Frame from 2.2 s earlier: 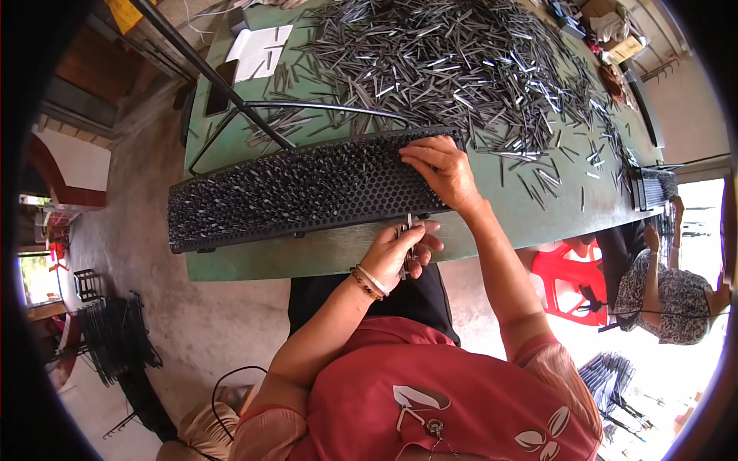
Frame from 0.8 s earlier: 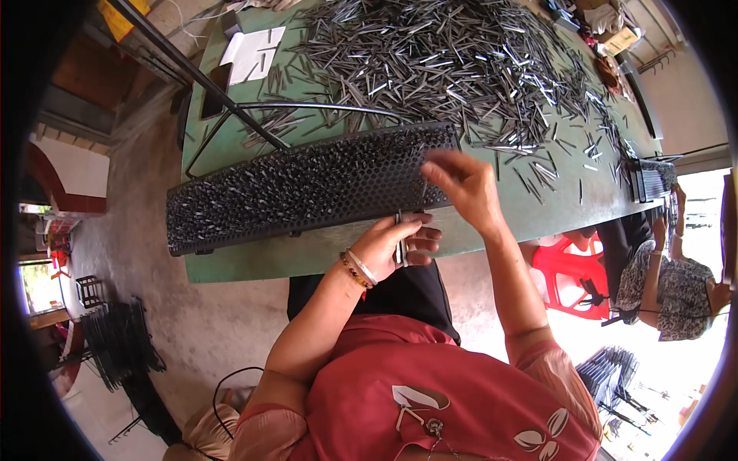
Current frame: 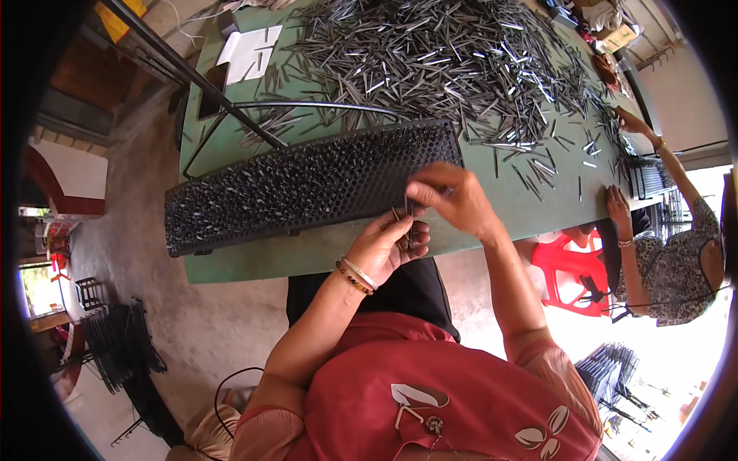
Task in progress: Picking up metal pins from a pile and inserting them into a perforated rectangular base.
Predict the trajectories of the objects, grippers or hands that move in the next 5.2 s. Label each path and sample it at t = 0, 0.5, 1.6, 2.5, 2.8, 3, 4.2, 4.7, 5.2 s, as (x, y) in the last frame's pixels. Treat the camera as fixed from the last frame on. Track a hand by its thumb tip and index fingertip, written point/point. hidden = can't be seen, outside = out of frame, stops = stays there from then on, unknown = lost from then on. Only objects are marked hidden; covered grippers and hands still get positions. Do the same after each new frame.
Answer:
small bunch of metal pins: (404, 227) (410, 215) hidden (417, 219) (421, 214) (423, 212) hidden hidden hidden
single metal pin: (408, 207) (435, 177) hidden hidden hidden hidden hidden hidden hidden
left hand: (406, 217)/(421, 215) (416, 203)/(430, 205) unknown
right hand: (415, 189)/(417, 181) (437, 171)/(434, 170) (433, 141)/(432, 127) (438, 139)/(435, 128) (438, 145)/(435, 133) (439, 145)/(437, 132) (437, 141)/(439, 130) (438, 147)/(441, 130) (500, 155)/(502, 149)

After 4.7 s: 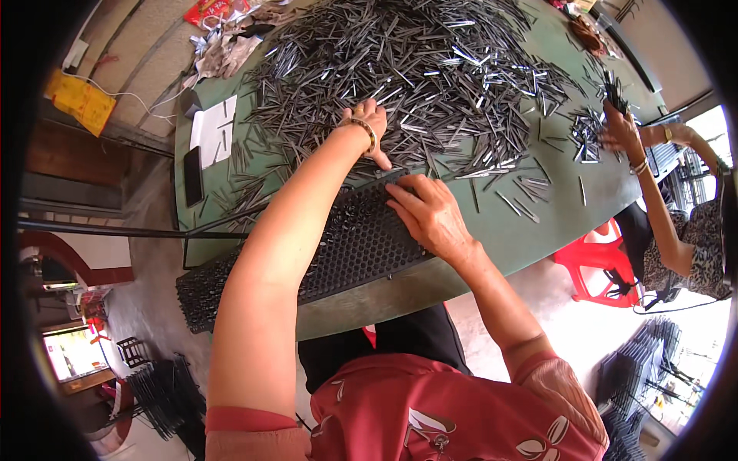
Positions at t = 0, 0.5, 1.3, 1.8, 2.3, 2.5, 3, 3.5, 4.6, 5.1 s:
large bunch of metal pins: hidden hidden hidden hidden (362, 86) (360, 74) (363, 74) (408, 264) (383, 291) (379, 291)
left hand: (386, 168)/(375, 110) (388, 171)/(380, 123) (388, 154)/(382, 128) (384, 141)/(380, 122) (375, 73)/(373, 79) (388, 78)/(382, 80) (378, 57)/(378, 66) (429, 257)/(435, 257) (397, 291)/(407, 283) (395, 291)/(404, 285)
right hand: (397, 205)/(393, 189) (476, 187)/(477, 179) (478, 188)/(480, 182) (477, 186)/(478, 181) (476, 188)/(477, 182) (474, 188)/(476, 183) (477, 187)/(479, 181) (440, 218)/(429, 199) (395, 196)/(395, 185) (389, 205)/(389, 193)

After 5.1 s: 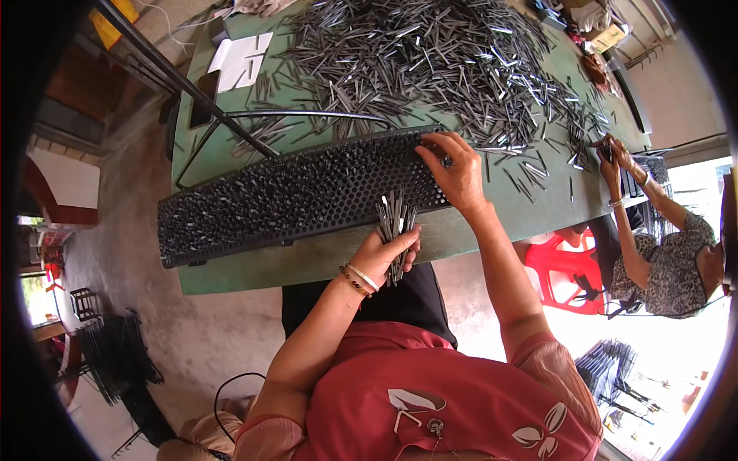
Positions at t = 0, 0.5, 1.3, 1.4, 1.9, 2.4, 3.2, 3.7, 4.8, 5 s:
large bunch of metal pins: (395, 234) (395, 233) (381, 236) (380, 235) (375, 237) stops
left hand: (414, 234)/(420, 232) (405, 229)/(415, 229) (390, 233)/(396, 236) (390, 233)/(397, 237) unknown
right hand: (425, 150)/(427, 140) (423, 156)/(423, 145) (408, 154)/(408, 151) (398, 148)/(399, 143) (389, 156)/(386, 145) (391, 200)/(388, 199) (396, 152)/(391, 144) (387, 166)/(383, 155) (388, 164)/(387, 154) (387, 173)/(389, 162)

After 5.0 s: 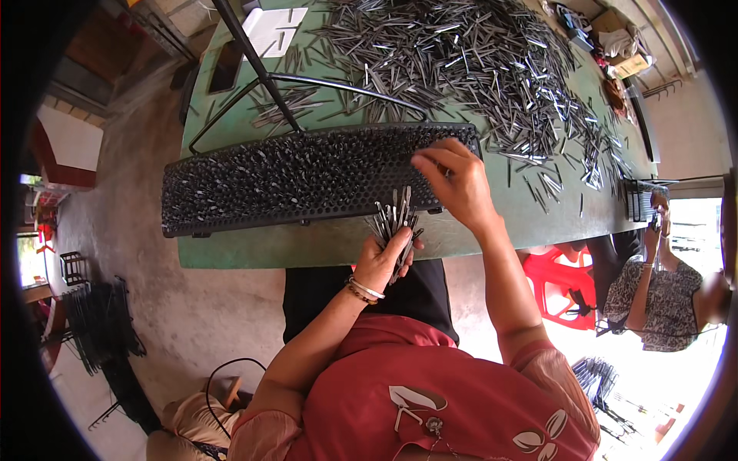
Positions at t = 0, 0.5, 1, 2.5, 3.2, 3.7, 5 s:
right hand: (420, 164)/(423, 152) (418, 184)/(414, 184) (406, 147)/(409, 135) (394, 153)/(396, 145) (394, 162)/(395, 154) (414, 176)/(413, 173) (417, 172)/(416, 172)

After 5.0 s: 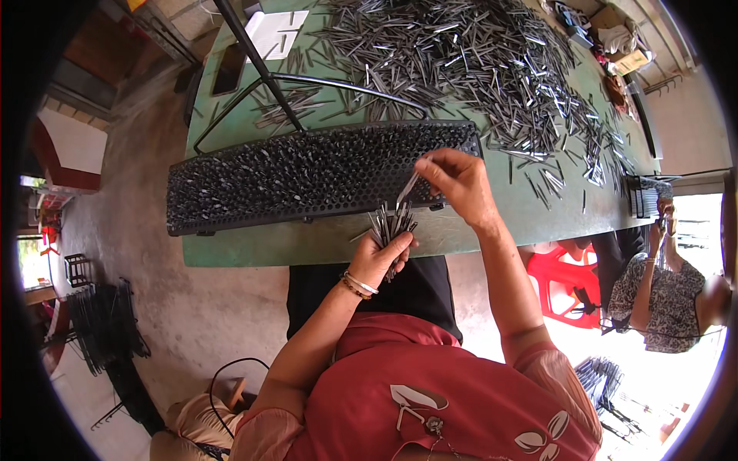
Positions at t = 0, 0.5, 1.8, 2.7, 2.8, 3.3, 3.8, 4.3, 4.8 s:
large bunch of metal pins: (391, 234) (388, 233) (389, 234) (314, 256) (320, 255) (348, 248) (373, 247) (373, 247) (379, 250)
single metal pin: (408, 187) (399, 159) hidden hidden hidden hidden hidden hidden hidden
left hand: (408, 235)/(411, 243) (405, 233)/(409, 234) (408, 234)/(410, 238) (331, 256)/(335, 246) (336, 255)/(340, 247) (362, 248)/(367, 241) (388, 247)/(394, 240) (389, 251)/(396, 253) (393, 252)/(397, 264)
right hand: (418, 169)/(418, 168) (411, 149)/(416, 142) (399, 164)/(397, 149) (370, 256)/(364, 237) (373, 261)/(368, 246) (407, 233)/(403, 222) (420, 148)/(425, 139) (413, 161)/(415, 155) (395, 166)/(402, 158)

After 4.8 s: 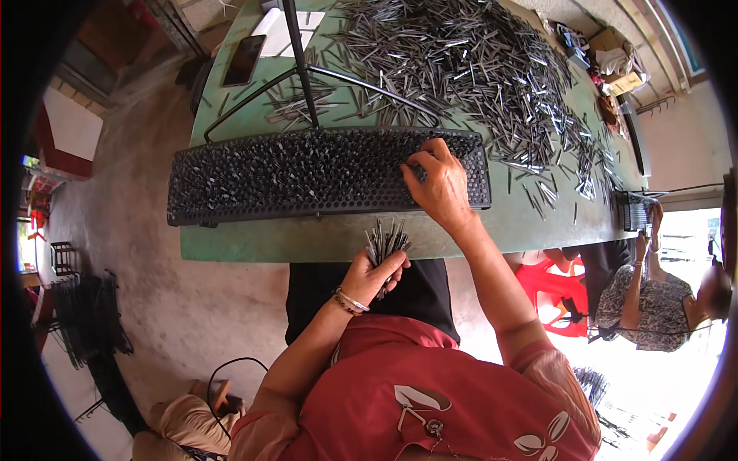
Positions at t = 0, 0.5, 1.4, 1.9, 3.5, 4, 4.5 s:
left hand: (401, 253)/(404, 265) (400, 253)/(405, 259) (404, 244)/(407, 251) (402, 240)/(404, 249) unknown
right hand: (406, 170)/(413, 163) (415, 158)/(420, 156) (404, 201)/(403, 197) (412, 182)/(411, 182) (409, 164)/(409, 157) (401, 174)/(404, 164) (410, 195)/(413, 189)

